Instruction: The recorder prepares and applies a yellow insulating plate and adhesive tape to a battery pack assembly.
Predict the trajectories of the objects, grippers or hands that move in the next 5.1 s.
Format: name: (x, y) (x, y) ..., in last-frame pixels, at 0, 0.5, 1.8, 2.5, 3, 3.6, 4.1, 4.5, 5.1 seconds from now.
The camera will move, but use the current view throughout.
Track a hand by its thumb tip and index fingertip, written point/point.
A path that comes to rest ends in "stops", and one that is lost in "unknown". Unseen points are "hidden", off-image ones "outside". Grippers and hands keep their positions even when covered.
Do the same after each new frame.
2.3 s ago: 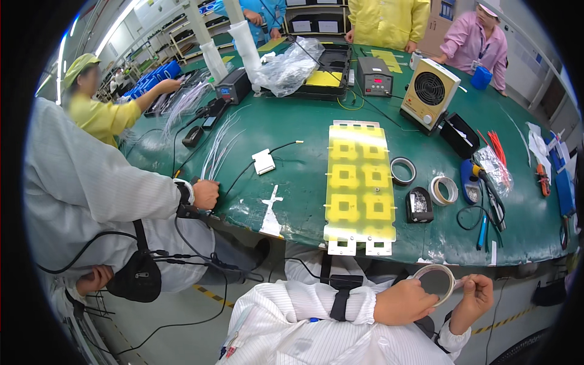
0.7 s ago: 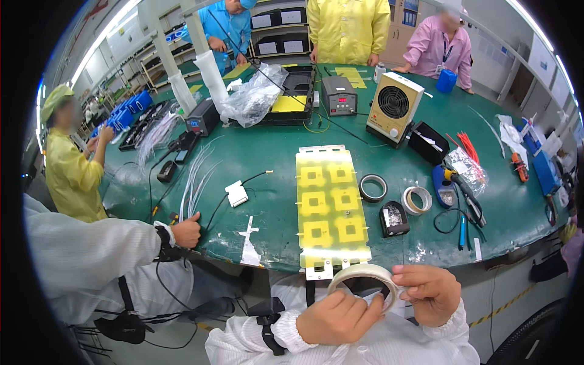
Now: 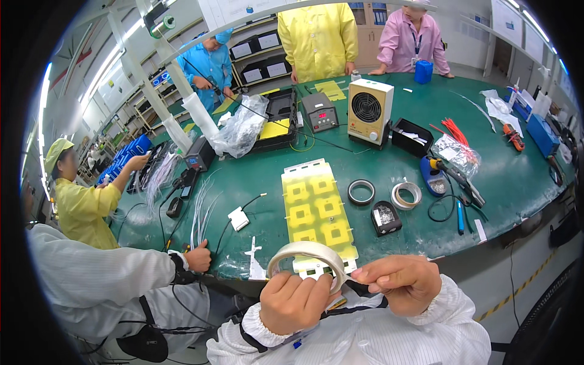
roll of translucent filament tape: (306, 266) (292, 258) (256, 233) (265, 248) (263, 259) (233, 241) (236, 245) (220, 240) (238, 284)
left hand: (331, 287)/(321, 279) (322, 280)/(305, 272) (286, 259)/(269, 245) (268, 266)/(271, 252) (264, 284)/(266, 266) (248, 253)/(238, 248) (245, 265)/(245, 253) (245, 256)/(236, 249) (271, 284)/(260, 267)
right hand: (369, 283)/(379, 281) (374, 293)/(373, 297) (364, 240)/(372, 225) (345, 203)/(333, 186) (331, 203)/(319, 185) (323, 227)/(326, 217) (340, 175)/(339, 167) (359, 194)/(359, 173) (456, 338)/(463, 336)

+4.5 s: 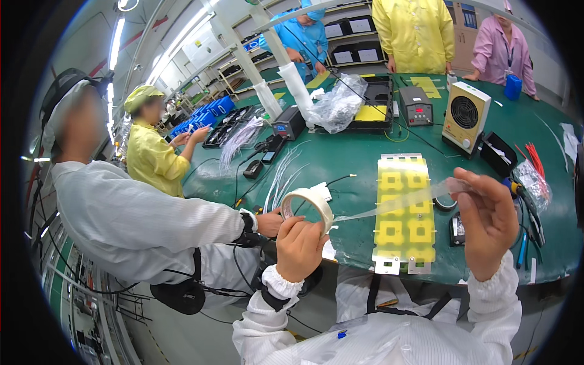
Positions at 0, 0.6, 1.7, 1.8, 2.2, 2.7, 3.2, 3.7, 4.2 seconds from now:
roll of translucent filament tape: (307, 212) (317, 260) (452, 307) (448, 305) (442, 302) (442, 298) (449, 302) stops
blue utility knife: (522, 250) (522, 250) (522, 250) (522, 250) (522, 250) (522, 250) (531, 267) (491, 314) (471, 318)
left hand: (327, 234)/(321, 225) (350, 267)/(348, 248) (442, 332)/(454, 322) (439, 330)/(451, 318) (439, 321)/(450, 311) (436, 320)/(445, 312) (434, 311)/(445, 312) (439, 307)/(441, 315) (439, 308)/(441, 313)
right hand: (464, 199)/(471, 178) outside/(494, 364) (460, 330)/(472, 323) (459, 328)/(470, 321) (460, 320)/(465, 318) (520, 269)/(520, 269) (524, 281)/(526, 272) (477, 328)/(487, 325) (465, 337)/(476, 319)

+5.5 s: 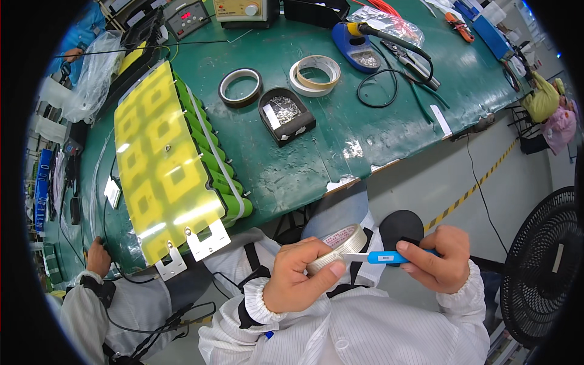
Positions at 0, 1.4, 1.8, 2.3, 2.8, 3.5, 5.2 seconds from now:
roll of translucent filament tape: (338, 248) (339, 240) (328, 225) (326, 220) (327, 220) (327, 251) (301, 247)
blue utility knife: (385, 257) (427, 143) (414, 97) stops
left hand: (342, 267)/(337, 263) (347, 256)/(333, 260) (353, 255)/(339, 240) (347, 251)/(345, 234) (347, 253)/(336, 222) (331, 278)/(324, 264) (308, 268)/(295, 264)
right hand: (401, 266)/(400, 246) (433, 160)/(435, 151) (411, 134)/(421, 115) (354, 243)/(358, 233) (367, 252)/(368, 255) (483, 145)/(484, 144) (375, 213)/(375, 200)

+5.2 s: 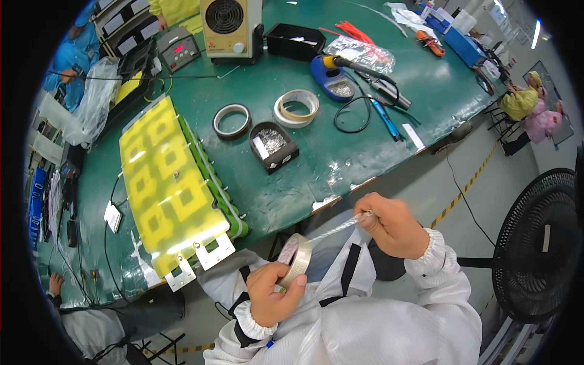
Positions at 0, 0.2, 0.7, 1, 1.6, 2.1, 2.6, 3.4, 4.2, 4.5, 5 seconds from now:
roll of translucent filament tape: (294, 260) (302, 267) (304, 264) (303, 264) (321, 266) (309, 248) (311, 250) (308, 255) (316, 261) stops
blue utility knife: (385, 120) (385, 120) (385, 120) (385, 120) (385, 120) (385, 120) (385, 120) (385, 120) (385, 198) (328, 229) (319, 223)
left hand: (302, 278)/(289, 276) (314, 285)/(296, 285) (321, 282)/(302, 282) (325, 278)/(310, 279) (324, 270)/(326, 249) (313, 242)/(315, 237) (309, 230)/(311, 234) (305, 238)/(306, 231) (315, 244)/(316, 237) (312, 242)/(317, 242) (312, 241)/(317, 243)
right hand: (356, 223)/(355, 213) (383, 187)/(376, 162) (360, 201)/(353, 188) (358, 224)/(340, 211) (359, 210)/(345, 203) (323, 182)/(317, 182) (302, 210)/(301, 174) (398, 110)/(402, 109) (395, 208)/(389, 200) (360, 235)/(348, 220) (351, 229)/(340, 218)

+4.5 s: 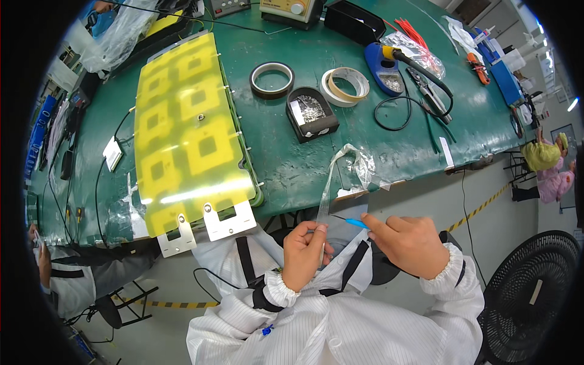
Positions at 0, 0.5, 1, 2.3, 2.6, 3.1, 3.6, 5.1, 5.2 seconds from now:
roll of translucent filament tape: (320, 251) (320, 247) (314, 252) (305, 264) (301, 267) (303, 270) (308, 268) (298, 266) (299, 266)
blue utility knife: (357, 223) (343, 213) (343, 224) (418, 127) (420, 138) stops
left hand: (324, 229)/(327, 230) (324, 229)/(327, 231) (320, 229)/(324, 234) (307, 248)/(314, 246) (310, 260)/(316, 255) (316, 276)/(313, 254) (308, 249)/(311, 246) (304, 249)/(305, 240) (298, 245)/(305, 242)
right hand: (378, 235)/(371, 217) (368, 227)/(360, 212) (363, 237)/(356, 221) (421, 140)/(426, 128) (344, 238)/(341, 221) (321, 250)/(318, 248) (306, 203)/(299, 200) (460, 131)/(459, 125) (448, 136)/(448, 133)

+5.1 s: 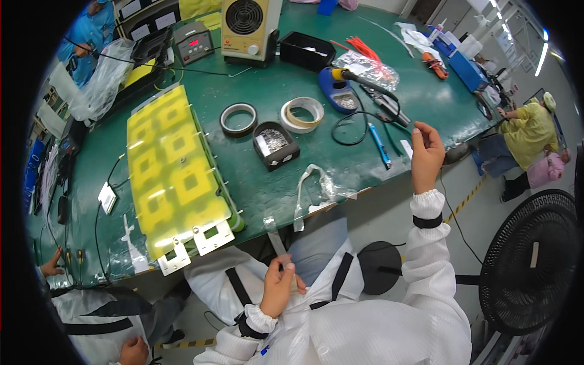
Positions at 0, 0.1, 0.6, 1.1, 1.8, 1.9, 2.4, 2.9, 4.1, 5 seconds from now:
roll of translucent filament tape: (290, 282) (291, 283) (302, 296) (314, 318) (313, 353) (315, 357) (330, 357) (330, 359) (325, 362) (320, 363)
blue utility knife: (380, 146) (380, 146) (401, 138) (317, 248) (277, 238) (275, 240) (318, 312) (324, 342) (313, 333) (321, 336)
left hand: (292, 266)/(292, 258) (287, 263)/(293, 260) (294, 278)/(300, 271) (311, 312)/(311, 291) (319, 347)/(311, 326) (318, 353)/(314, 332) (328, 342)/(331, 333) (324, 337)/(329, 334) (320, 343)/(328, 341) (316, 345)/(324, 341)
right hand: (416, 130)/(415, 124) (408, 137)/(409, 135) (402, 144)/(404, 143) (314, 245)/(311, 238) (284, 228)/(276, 220) (284, 227)/(277, 219) (347, 302)/(333, 291) (360, 327)/(357, 323) (324, 333)/(317, 318) (353, 335)/(347, 323)

